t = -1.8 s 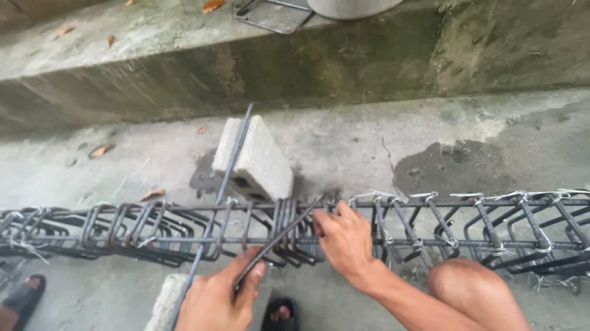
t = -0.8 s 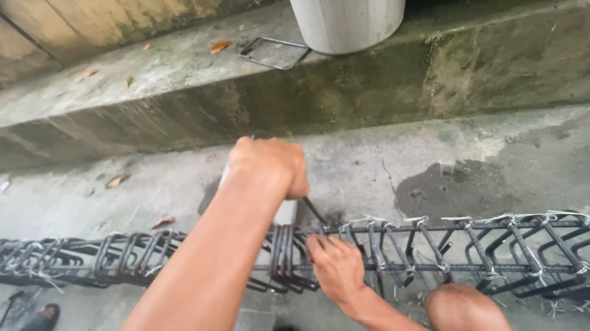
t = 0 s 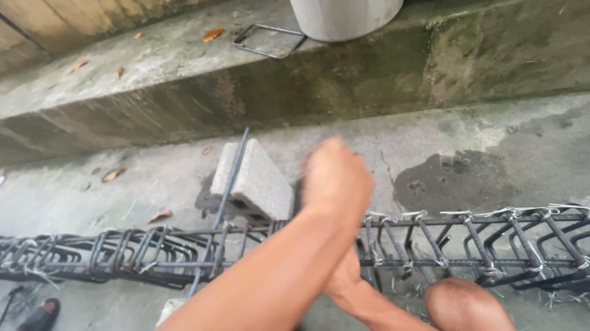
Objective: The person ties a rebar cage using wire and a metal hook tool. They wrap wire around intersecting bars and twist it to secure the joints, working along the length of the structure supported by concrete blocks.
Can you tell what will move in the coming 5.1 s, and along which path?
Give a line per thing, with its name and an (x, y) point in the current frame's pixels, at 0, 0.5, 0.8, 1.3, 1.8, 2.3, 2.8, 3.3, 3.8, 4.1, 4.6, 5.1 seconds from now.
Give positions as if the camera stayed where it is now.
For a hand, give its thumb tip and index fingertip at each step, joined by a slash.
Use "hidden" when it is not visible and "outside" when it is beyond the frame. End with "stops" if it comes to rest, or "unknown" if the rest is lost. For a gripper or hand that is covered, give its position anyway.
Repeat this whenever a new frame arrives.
metal hook tool with loop handle: (280, 235) (268, 254) (264, 222) (315, 141) (299, 122) (271, 201) (235, 252) (241, 251) (254, 247) (258, 257) (271, 275) (272, 267)
left hand: (334, 189)/(331, 199) (242, 273)/(243, 252) (252, 225)/(236, 226) (357, 154)/(336, 160) (338, 135)/(325, 141) (259, 191)/(220, 212) (217, 257)/(194, 278) (226, 252)/(205, 280) (240, 247)/(220, 272) (235, 262)/(233, 282) (252, 278)/(255, 316) (262, 275)/(245, 316)
right hand: (309, 258)/(313, 255) (309, 253)/(304, 245) (306, 249)/(304, 249) (305, 252)/(304, 249) (309, 243)/(313, 229) (314, 230)/(313, 227) (304, 246)/(296, 235) (303, 249)/(294, 241) (308, 252)/(301, 253) stops

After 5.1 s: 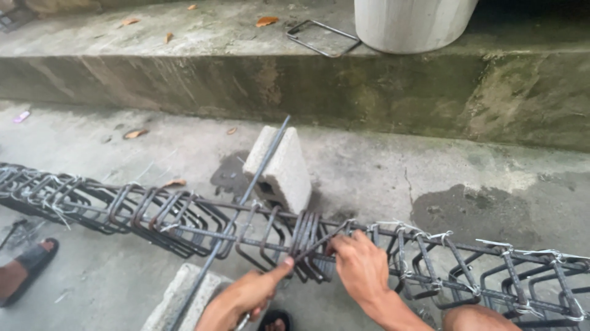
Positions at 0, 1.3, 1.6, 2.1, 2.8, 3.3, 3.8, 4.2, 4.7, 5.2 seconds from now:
metal hook tool with loop handle: (300, 257) (335, 180) (375, 193) (386, 153) (355, 207) (311, 218) (309, 196) (339, 213) (324, 201) (331, 210)
left hand: (289, 263)/(265, 299) (334, 171)/(300, 148) (385, 162)/(371, 151) (416, 161)/(392, 165) (352, 190)/(321, 187) (306, 214)/(276, 215) (313, 251)/(299, 246) (340, 242)/(330, 237) (327, 239)/(325, 227) (328, 236)/(324, 228)
right hand: (340, 249)/(333, 252) (342, 247)/(339, 247) (343, 248)/(341, 244) (333, 259)/(335, 254) (337, 240)/(344, 241) (339, 232)/(350, 228) (338, 235)/(343, 224) (343, 234)/(346, 219) (368, 202)/(360, 192) (358, 228)/(354, 225)

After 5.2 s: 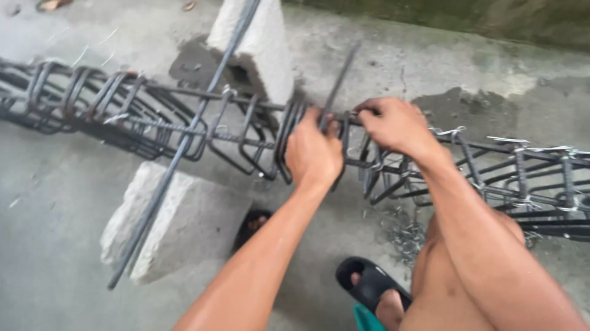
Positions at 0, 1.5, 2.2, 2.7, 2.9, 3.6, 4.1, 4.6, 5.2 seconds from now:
metal hook tool with loop handle: (336, 90) (348, 85) (308, 92) (269, 126) (280, 132) (309, 73) (374, 77) (299, 97) (295, 112)
left hand: (331, 123)/(325, 115) (338, 117)/(332, 113) (292, 124)/(289, 120) (257, 156)/(255, 149) (255, 160)/(260, 147) (280, 73)/(281, 73) (361, 38)/(358, 31) (259, 100)/(267, 90) (259, 118)/(265, 117)
right hand: (364, 116)/(358, 115) (358, 119)/(359, 110) (335, 123)/(352, 114) (345, 116)/(352, 115) (339, 118)/(354, 112) (336, 123)/(353, 114) (339, 127)/(355, 111) (344, 122)/(354, 113) (350, 119)/(349, 114)

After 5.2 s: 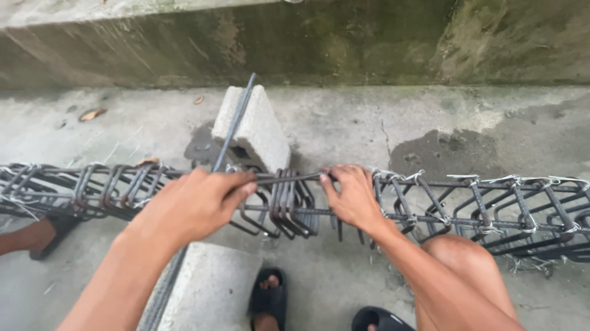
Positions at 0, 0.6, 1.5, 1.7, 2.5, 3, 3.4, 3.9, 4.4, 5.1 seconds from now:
metal hook tool with loop handle: (272, 181) (273, 186) (273, 125) (278, 125) (297, 207) (303, 219) (256, 160) (259, 108) (247, 134) (286, 248)
left hand: (244, 190)/(250, 188) (248, 201)/(256, 198) (252, 113)/(231, 115) (265, 114)/(235, 105) (270, 263)/(270, 217) (287, 282)/(279, 235) (230, 165)/(237, 148) (219, 67)/(227, 60) (188, 98)/(195, 93) (268, 205)/(265, 191)

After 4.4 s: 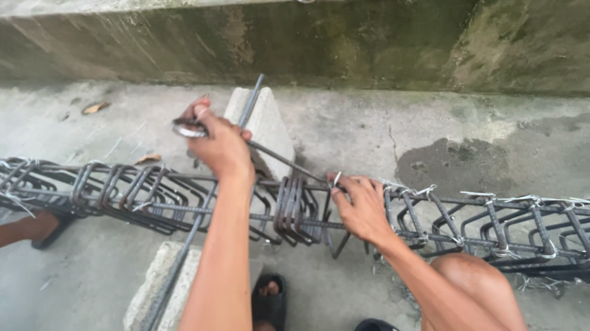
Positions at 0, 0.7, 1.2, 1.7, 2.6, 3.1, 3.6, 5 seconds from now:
metal hook tool with loop handle: (256, 146) (298, 281) (268, 135) (246, 179) (374, 244) (493, 256) (306, 175) (240, 231)
short silver tie wire: (336, 179) (336, 182) (334, 181) (334, 180) (337, 183) (333, 178) (330, 182) (325, 189)
left hand: (197, 109)/(205, 103) (280, 233)/(277, 218) (228, 85)/(241, 83) (179, 154)/(186, 144) (461, 301)/(447, 283) (546, 258)/(483, 247) (275, 59)/(286, 101) (216, 242)/(186, 192)
right hand: (334, 193)/(330, 182) (334, 188)/(330, 185) (331, 187)/(331, 186) (332, 188)/(329, 186) (334, 212)/(331, 186) stops

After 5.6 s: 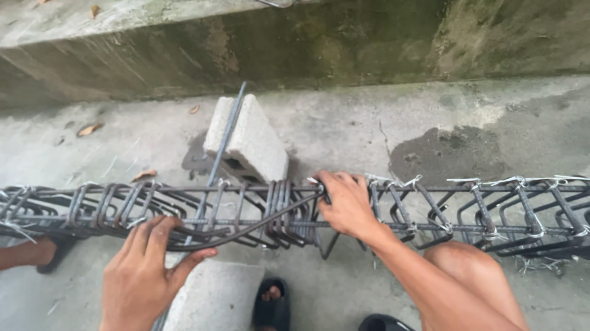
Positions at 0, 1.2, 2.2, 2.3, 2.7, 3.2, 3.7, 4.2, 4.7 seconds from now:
metal hook tool with loop handle: (242, 232) (299, 255) (262, 229) (282, 216) (255, 209) (230, 203) (284, 200) (318, 244) (335, 227)
left hand: (210, 250)/(174, 220) (315, 263)/(267, 284) (256, 244)/(237, 236) (275, 228)/(255, 233) (300, 188)/(271, 201) (225, 221)/(213, 236) (298, 234)/(276, 249) (316, 303)/(296, 298) (332, 282)/(317, 258)
right hand: (323, 201)/(315, 180) (318, 202)/(314, 185) (316, 198)/(310, 182) (315, 199)/(310, 182) (316, 198)/(313, 185) (330, 185)/(329, 159) (344, 178)/(340, 154) (357, 223)/(345, 173) (358, 239)/(383, 170)

